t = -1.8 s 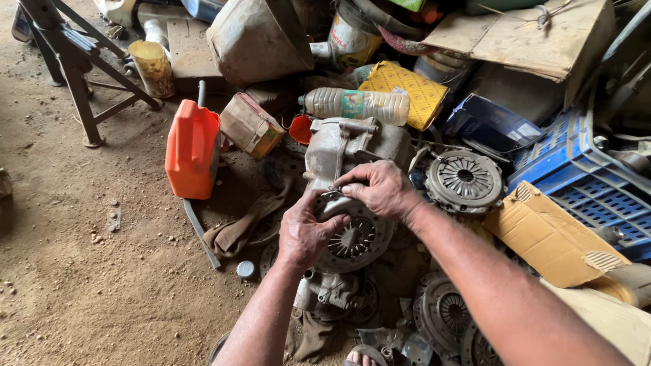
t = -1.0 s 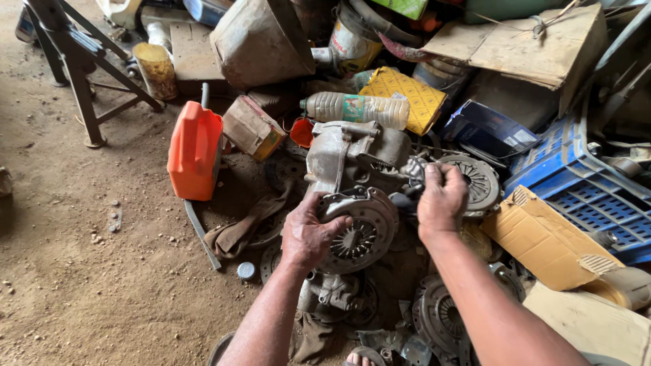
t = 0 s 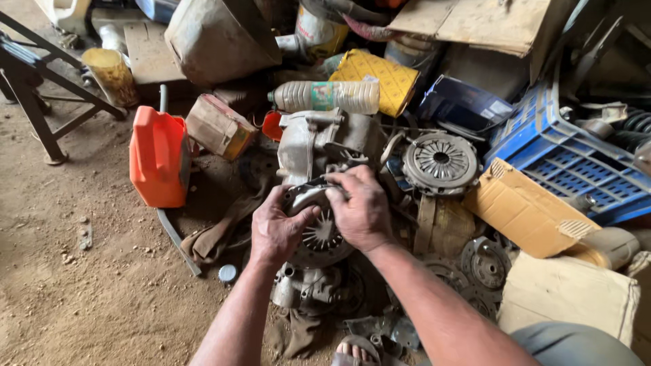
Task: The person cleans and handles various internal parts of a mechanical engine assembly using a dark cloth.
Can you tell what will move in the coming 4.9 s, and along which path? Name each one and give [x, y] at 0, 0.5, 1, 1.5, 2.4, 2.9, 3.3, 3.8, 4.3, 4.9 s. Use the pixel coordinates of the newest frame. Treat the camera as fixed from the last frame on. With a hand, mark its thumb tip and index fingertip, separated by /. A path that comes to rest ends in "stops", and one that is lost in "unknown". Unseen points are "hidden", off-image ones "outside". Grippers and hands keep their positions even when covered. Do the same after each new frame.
dark cloth: [328, 184] [377, 217] [365, 212] [353, 206] [344, 195] [343, 195] [336, 212] [337, 214] [337, 226] [343, 234]
left hand: [318, 210]/[301, 192] [306, 204]/[296, 191] [278, 199]/[273, 208] [275, 219]/[273, 227] [256, 221]/[275, 220] [259, 220]/[278, 220] [262, 218]/[280, 220] [260, 221]/[277, 219] [254, 220]/[272, 217] [256, 224]/[276, 222]
right hand: [333, 194]/[334, 185] [373, 223]/[374, 217] [367, 206]/[358, 209] [357, 218]/[357, 210] [298, 195]/[301, 200] [292, 200]/[295, 200] [282, 233]/[285, 234] [280, 224]/[283, 225] [288, 248]/[285, 248] [337, 258]/[334, 255]

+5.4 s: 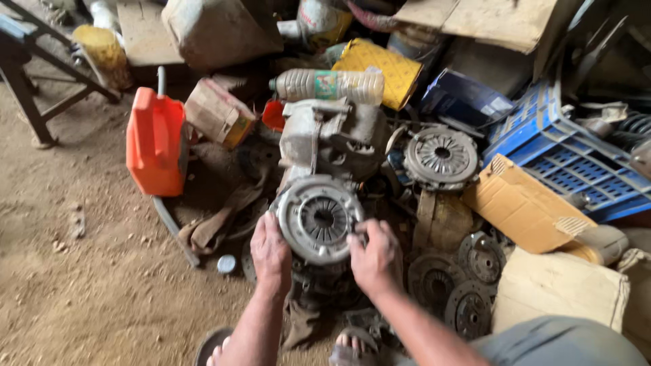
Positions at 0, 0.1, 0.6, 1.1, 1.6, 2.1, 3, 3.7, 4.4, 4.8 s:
round metal clutch pressure plate: [321, 219] [321, 219] [322, 216] [321, 215] [323, 218] [318, 225] [322, 221] [322, 206] [330, 198] [320, 210]
dark cloth: [359, 235] [365, 234] [369, 218] [367, 221] [360, 199] [289, 177] [370, 184] [352, 154] [339, 163] [307, 187]
left hand: [268, 214]/[287, 214] [267, 213]/[286, 213] [269, 212]/[287, 213] [270, 213]/[286, 207] [314, 219]/[290, 212] [308, 220]/[288, 213] [302, 212]/[286, 200] [320, 216]/[305, 190] [336, 222]/[324, 193] [323, 227]/[316, 200]
right hand: [360, 233]/[363, 231] [352, 233]/[361, 229] [354, 219]/[361, 219] [356, 222]/[363, 223] [358, 212]/[358, 193] [288, 194]/[282, 181] [381, 201]/[382, 195] [360, 172]/[355, 168] [352, 165]/[352, 162] [319, 190]/[321, 186]

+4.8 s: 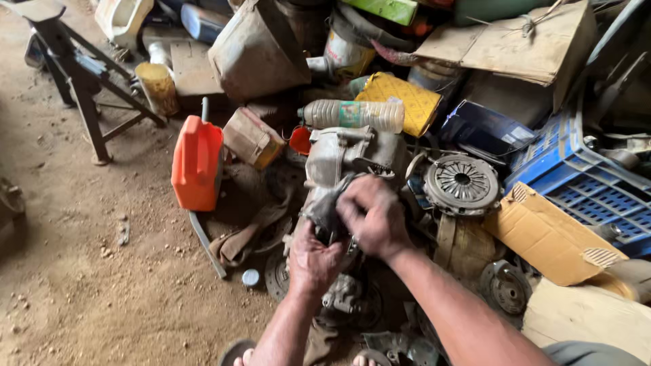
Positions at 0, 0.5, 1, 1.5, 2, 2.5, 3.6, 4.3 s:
dark cloth: [328, 207] [314, 226] [316, 219] [329, 204] [330, 211] [360, 191] [381, 191] [365, 203]
left hand: [341, 245]/[335, 220] [340, 239]/[335, 226] [342, 240]/[333, 222] [334, 242]/[322, 218] [351, 244]/[342, 210] [320, 253]/[310, 208] [325, 246]/[315, 214] [334, 253]/[327, 222]
right hand: [338, 210]/[340, 207] [322, 233]/[329, 228] [331, 204]/[329, 190] [349, 178]/[344, 182] [329, 223]/[322, 200] [366, 192]/[364, 187] [386, 187]/[384, 184] [377, 209]/[372, 199]

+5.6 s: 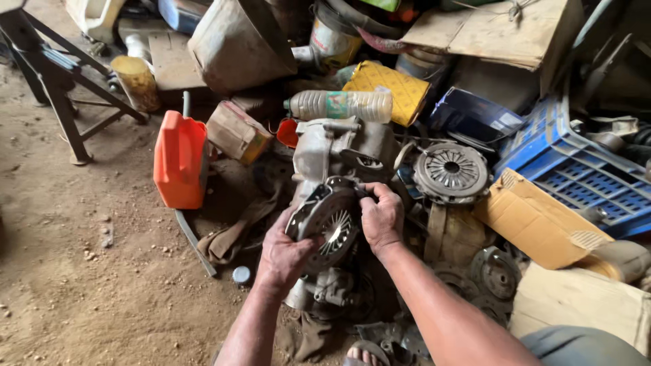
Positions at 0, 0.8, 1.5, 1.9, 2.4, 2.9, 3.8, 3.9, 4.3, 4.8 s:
round metal clutch pressure plate: [328, 226] [320, 224] [339, 230] [333, 236] [318, 235] [319, 236] [330, 234] stops
dark cloth: [360, 192] [370, 221] [365, 179] [368, 186] [304, 188] [325, 189] [347, 185] [354, 181] [356, 186] [347, 185]
left hand: [319, 242]/[315, 209] [311, 243]/[301, 207] [331, 249]/[317, 223] [327, 250]/[311, 217] [319, 250]/[311, 211] [317, 249]/[315, 212] [325, 247]/[317, 213] stops
right hand: [365, 197]/[360, 186] [368, 234]/[363, 216] [366, 187]/[359, 175] [363, 194]/[366, 172] [311, 220]/[299, 219] [308, 214]/[301, 209] [357, 196]/[348, 187] [360, 195]/[348, 192] [353, 188]/[346, 177] [357, 195]/[343, 191]

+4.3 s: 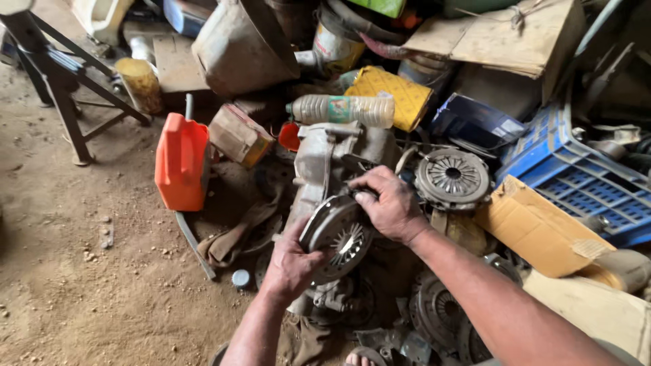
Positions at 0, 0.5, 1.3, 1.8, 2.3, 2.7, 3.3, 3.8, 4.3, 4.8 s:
round metal clutch pressure plate: [339, 237] [338, 238] [344, 237] [316, 238] [311, 239] [309, 243] [308, 239] [315, 237] [312, 237] [314, 242]
dark cloth: [362, 190] [354, 189] [366, 190] [383, 230] [377, 233] [378, 227] [373, 225] [372, 222] [333, 214] [344, 210]
left hand: [333, 253]/[327, 214] [332, 254]/[325, 215] [336, 252]/[330, 217] [297, 237]/[292, 225] [257, 226]/[286, 221] [256, 238]/[281, 233] [255, 239]/[279, 234] [263, 249]/[285, 244] [285, 235]/[285, 243] [289, 239]/[283, 244]
right hand: [360, 192]/[353, 181] [363, 198]/[350, 195] [381, 204]/[365, 195] [396, 224]/[385, 214] [388, 215]/[381, 214] [386, 210]/[379, 207] [380, 208]/[373, 205] [379, 203]/[372, 199] [328, 235]/[327, 213] [314, 243]/[325, 218]

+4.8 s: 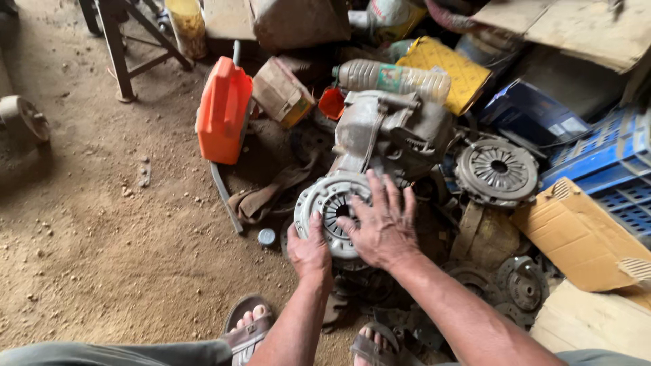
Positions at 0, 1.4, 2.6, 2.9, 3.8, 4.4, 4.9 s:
dark cloth: [378, 190] [365, 212] [345, 247] [389, 228] [393, 228] [360, 201] [368, 200]
left hand: [316, 212]/[307, 217] [310, 211]/[305, 217] [305, 210]/[301, 215] [308, 212]/[301, 216] [307, 211]/[302, 220] [299, 214]/[301, 218] [300, 215]/[300, 220]
right hand: [342, 220]/[356, 196] [333, 247]/[323, 221] [354, 246]/[349, 244] [434, 196]/[401, 200] [390, 212]/[394, 204] [315, 269]/[316, 218] [354, 239]/[352, 214]

